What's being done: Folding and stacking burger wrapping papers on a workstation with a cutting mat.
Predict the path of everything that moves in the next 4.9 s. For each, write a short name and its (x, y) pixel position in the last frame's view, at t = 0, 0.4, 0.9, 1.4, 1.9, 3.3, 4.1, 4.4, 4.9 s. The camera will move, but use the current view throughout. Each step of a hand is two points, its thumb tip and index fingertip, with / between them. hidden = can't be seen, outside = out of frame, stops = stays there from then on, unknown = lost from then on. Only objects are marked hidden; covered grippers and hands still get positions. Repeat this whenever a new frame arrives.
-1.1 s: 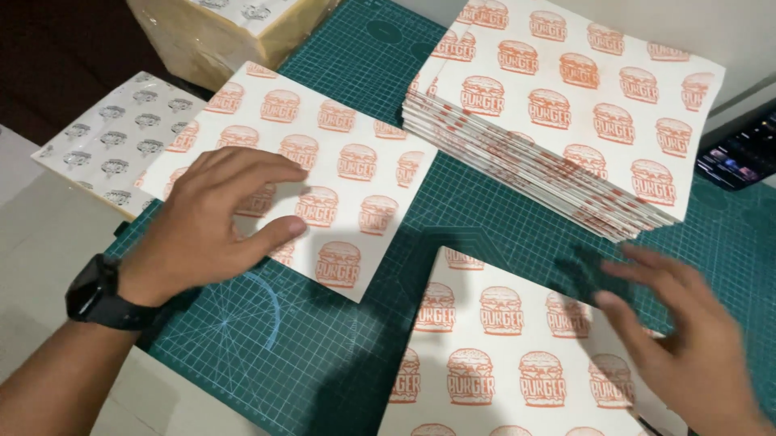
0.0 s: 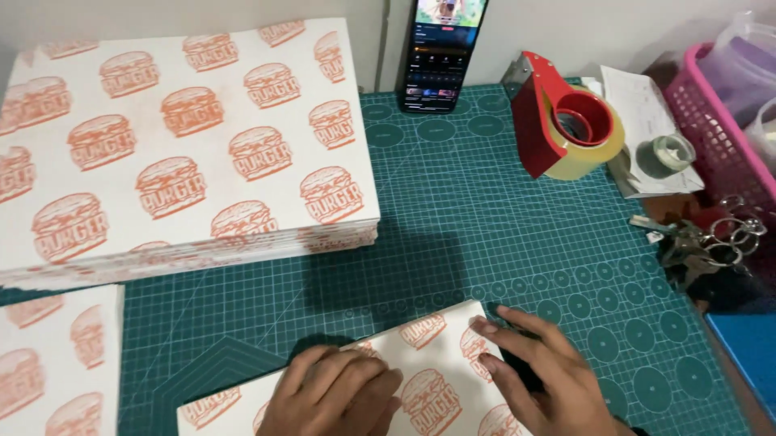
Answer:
thin stack of burger wrapping papers: (370, 394) (369, 401) (372, 411) (375, 401) (369, 407) (375, 418) (373, 417) (371, 405) (369, 400)
left hand: (400, 389)/(397, 374) (388, 397)/(387, 367) (443, 379)/(447, 356) (416, 374)/(421, 380) (406, 376)/(413, 391) (405, 367)/(435, 371) (403, 365)/(427, 365) (412, 390)/(422, 385) (413, 394)/(422, 384)
right hand: (490, 365)/(485, 327) (486, 370)/(484, 334) (492, 368)/(492, 335) (521, 370)/(514, 349) (490, 357)/(504, 328) (492, 355)/(499, 328) (491, 353)/(500, 324) (500, 371)/(519, 355) (497, 361)/(501, 341)

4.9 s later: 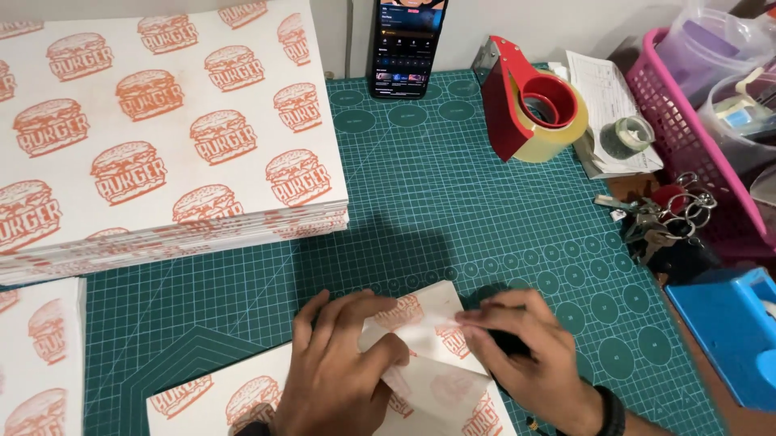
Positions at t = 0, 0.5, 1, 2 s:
left hand: (387, 371)/(395, 361) (370, 363)/(394, 347) (383, 361)/(392, 366) (385, 374)/(398, 362)

